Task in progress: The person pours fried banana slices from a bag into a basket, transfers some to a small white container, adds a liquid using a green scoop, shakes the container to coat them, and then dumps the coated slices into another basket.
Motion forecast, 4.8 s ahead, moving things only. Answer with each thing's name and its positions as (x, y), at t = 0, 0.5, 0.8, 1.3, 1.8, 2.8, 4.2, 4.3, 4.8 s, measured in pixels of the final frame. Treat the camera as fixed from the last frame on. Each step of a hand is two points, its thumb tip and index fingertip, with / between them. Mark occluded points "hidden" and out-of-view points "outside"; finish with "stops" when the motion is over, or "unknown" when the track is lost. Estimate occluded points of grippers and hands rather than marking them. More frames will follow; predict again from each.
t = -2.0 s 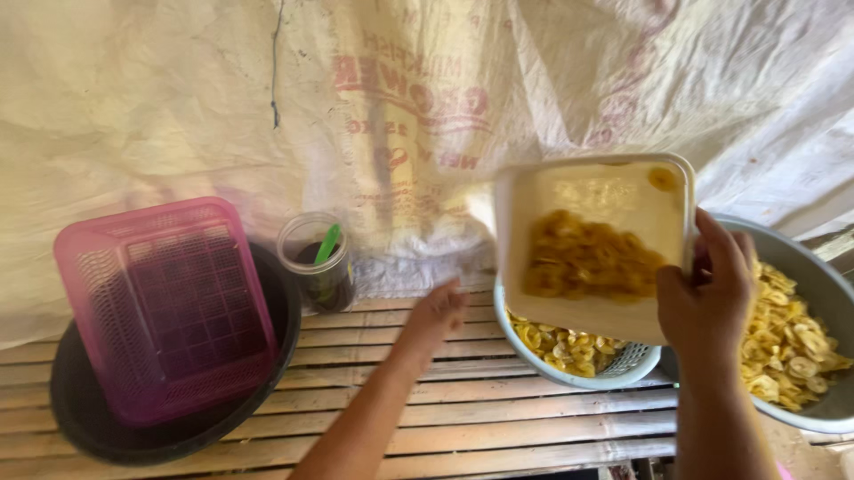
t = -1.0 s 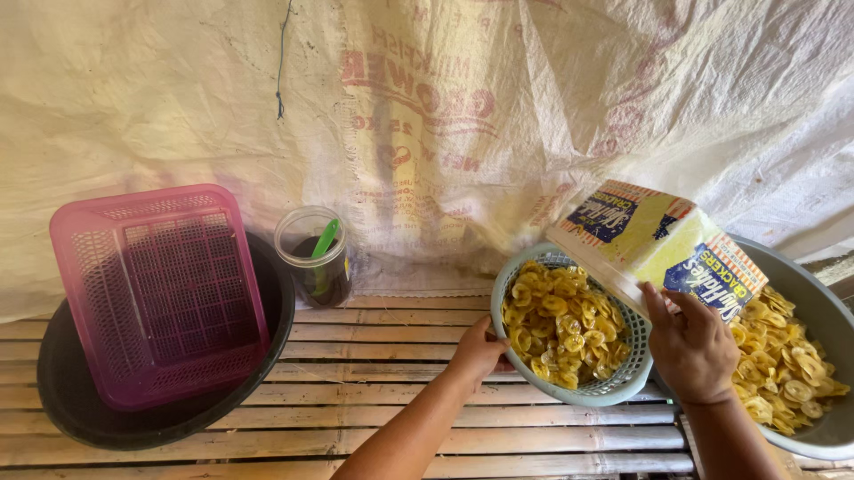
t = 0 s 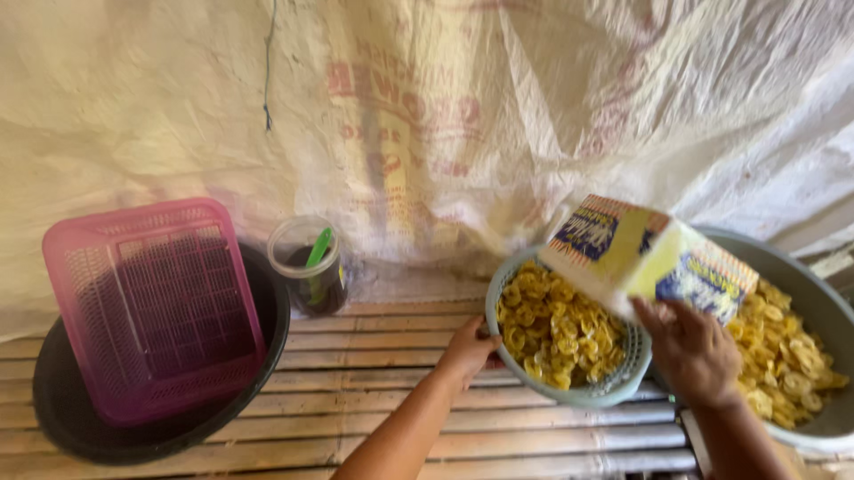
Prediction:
white square plastic cracker tub: (646, 263) (650, 256) (692, 254) (515, 265) (400, 302) (402, 299) (404, 301) (403, 299) (410, 291)
left hand: (500, 331)/(498, 312) (497, 333)/(499, 319) (488, 330)/(488, 314) (434, 272)/(421, 244) (346, 303)/(341, 290) (351, 301)/(344, 287) (353, 301)/(346, 288) (352, 302)/(345, 290) (360, 296)/(355, 283)
right hand: (660, 318)/(636, 297) (670, 302)/(648, 286) (731, 313)/(729, 274) (565, 299)/(588, 249) (651, 396)/(648, 390) (679, 302)/(675, 289) (671, 337)/(719, 302) (672, 335)/(719, 301) (702, 318)/(720, 306)

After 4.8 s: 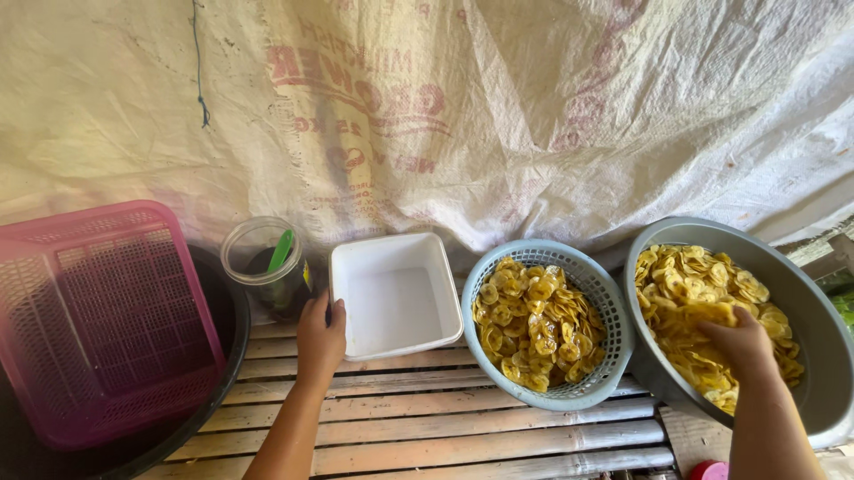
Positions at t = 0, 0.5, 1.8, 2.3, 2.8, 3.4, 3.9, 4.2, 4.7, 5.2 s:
white square plastic cracker tub: (395, 296) (407, 306) (411, 303) (409, 303) (411, 305) stops
handful of fried banana slices: (707, 320) (740, 314) (402, 319) (402, 319) (402, 319) (402, 319) (402, 319) (402, 319) (402, 319) hidden
handful of fried banana slices: hidden hidden hidden (690, 343) (681, 346) (699, 352) (730, 348) (730, 347) (696, 281) (397, 313)
left hand: (342, 302)/(337, 288) (352, 302)/(349, 287) stops
right hand: (697, 321)/(715, 308) (735, 298)/(732, 293) (681, 358)/(739, 342) (657, 346)/(698, 331) (659, 354)/(697, 338) (688, 350)/(714, 343) (732, 329)/(739, 339) (736, 332)/(748, 337) (706, 254)/(697, 257) (415, 288)/(424, 268)

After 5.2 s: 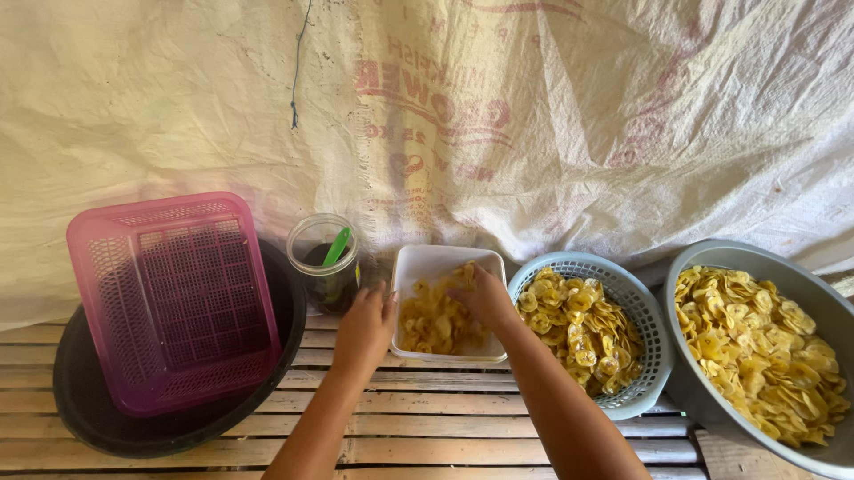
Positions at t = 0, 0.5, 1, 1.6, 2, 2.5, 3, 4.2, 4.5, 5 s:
clear plastic jar of dark syrup: (326, 263) (326, 264) (353, 270) (370, 271) stops
green plastic scoop: (335, 248) (335, 248) (360, 277) (373, 277) (384, 272) (423, 260) (479, 284) (393, 269) (414, 259) (471, 279)
handful of fried banana slices: (451, 301) (435, 319) stops
left hand: (395, 296)/(383, 281) (297, 239)/(284, 230) (329, 252)/(328, 247) (349, 256)/(345, 241) (349, 251)/(344, 239) stops
right hand: (448, 289)/(457, 271) (458, 277)/(456, 271) (370, 270)/(372, 254) (387, 272)/(387, 272) (415, 266)/(411, 269) (476, 262)/(469, 267) (514, 300)/(512, 291) (435, 265)/(431, 267) (466, 261)/(459, 263) (503, 297)/(501, 287)

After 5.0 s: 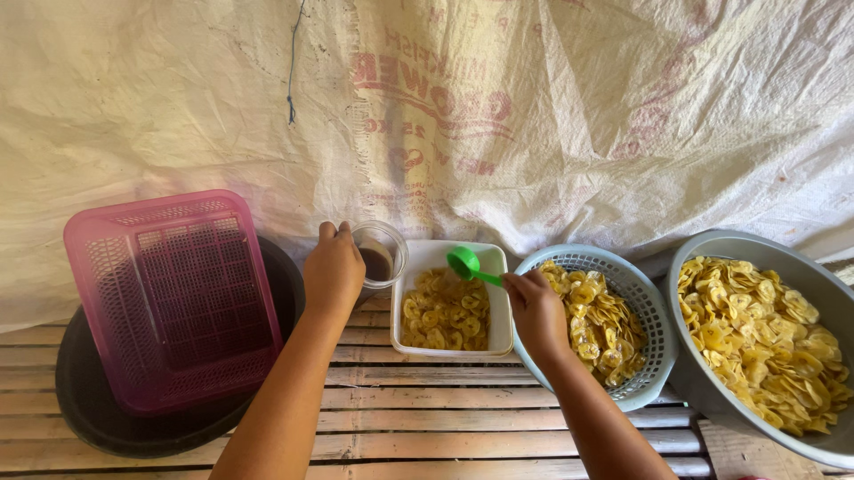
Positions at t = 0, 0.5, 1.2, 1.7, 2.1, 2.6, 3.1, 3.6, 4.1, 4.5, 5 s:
clear plastic jar of dark syrup: (374, 260) (372, 261) (328, 262) stops
green plastic scoop: (474, 269) (404, 248) (330, 263) stops
handful of fried banana slices: (446, 311) (446, 311) (446, 311) (446, 311) (441, 288) (445, 293) (446, 292) (444, 289) (444, 292) (445, 288) (446, 278)
left hand: (350, 239)/(345, 227) (347, 240)/(344, 229) (291, 239)/(288, 231) (391, 305)/(377, 296) (395, 314)/(385, 285) (392, 317)/(385, 294) (388, 313)/(382, 292) (388, 309)/(384, 293) (386, 315)/(386, 298) (383, 311)/(379, 289) (384, 306)/(380, 285)
right hand: (506, 288)/(503, 277) (448, 258)/(444, 249) (495, 319)/(511, 288) (501, 315)/(509, 289) (505, 304)/(514, 276) (504, 304)/(512, 274) (502, 309)/(509, 279) (501, 307)/(507, 280) (504, 311)/(510, 284) (502, 298)/(511, 267) (505, 297)/(511, 265)

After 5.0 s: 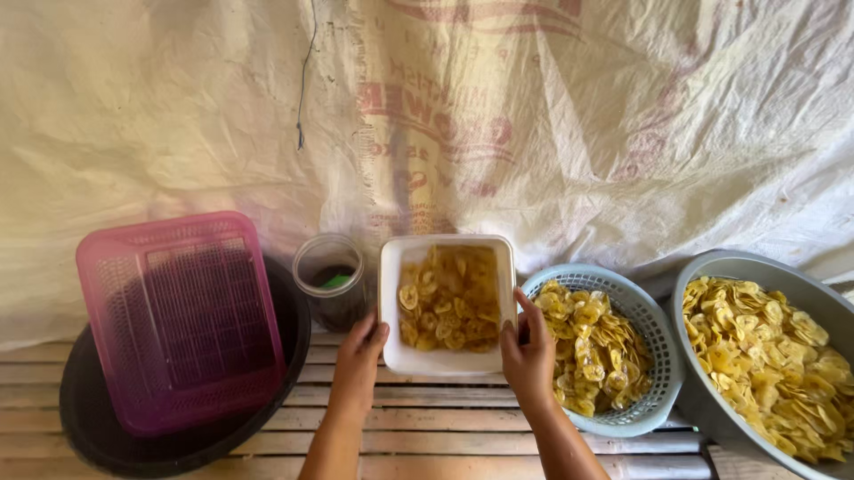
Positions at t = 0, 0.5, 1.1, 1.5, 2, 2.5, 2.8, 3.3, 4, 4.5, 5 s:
handful of fried banana slices: (448, 300) (448, 299) (445, 311) (448, 304) (445, 299) (447, 301) (449, 314) (450, 325) (450, 312) (452, 316) (449, 323)
left hand: (387, 324)/(384, 304) (389, 324)/(385, 304) (390, 333)/(389, 317) (387, 326)/(383, 311) (385, 324)/(382, 305) (389, 322)/(390, 304) (396, 328)/(397, 313) stops
right hand: (507, 317)/(514, 285) (510, 315)/(514, 283) (511, 332)/(514, 301) (510, 330)/(515, 297) (508, 326)/(512, 295) (510, 324)/(515, 293) (516, 333)/(520, 299) stops

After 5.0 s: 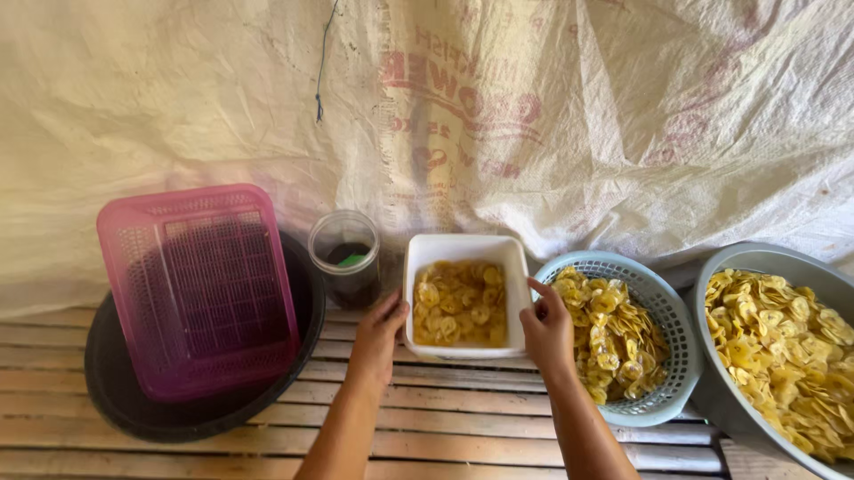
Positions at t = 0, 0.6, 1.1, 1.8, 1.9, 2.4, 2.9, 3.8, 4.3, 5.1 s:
handful of fried banana slices: (459, 303) (465, 279) (465, 281) (465, 286) (462, 290) (463, 283) (457, 293) (464, 280) stops
right hand: (526, 318)/(531, 284) (527, 304)/(537, 271) (527, 304)/(537, 271) (528, 307)/(537, 274) (523, 317)/(529, 284) (526, 314)/(531, 282) (524, 316)/(530, 282) (529, 298)/(538, 265) (528, 297)/(539, 264) (527, 306)/(533, 275)

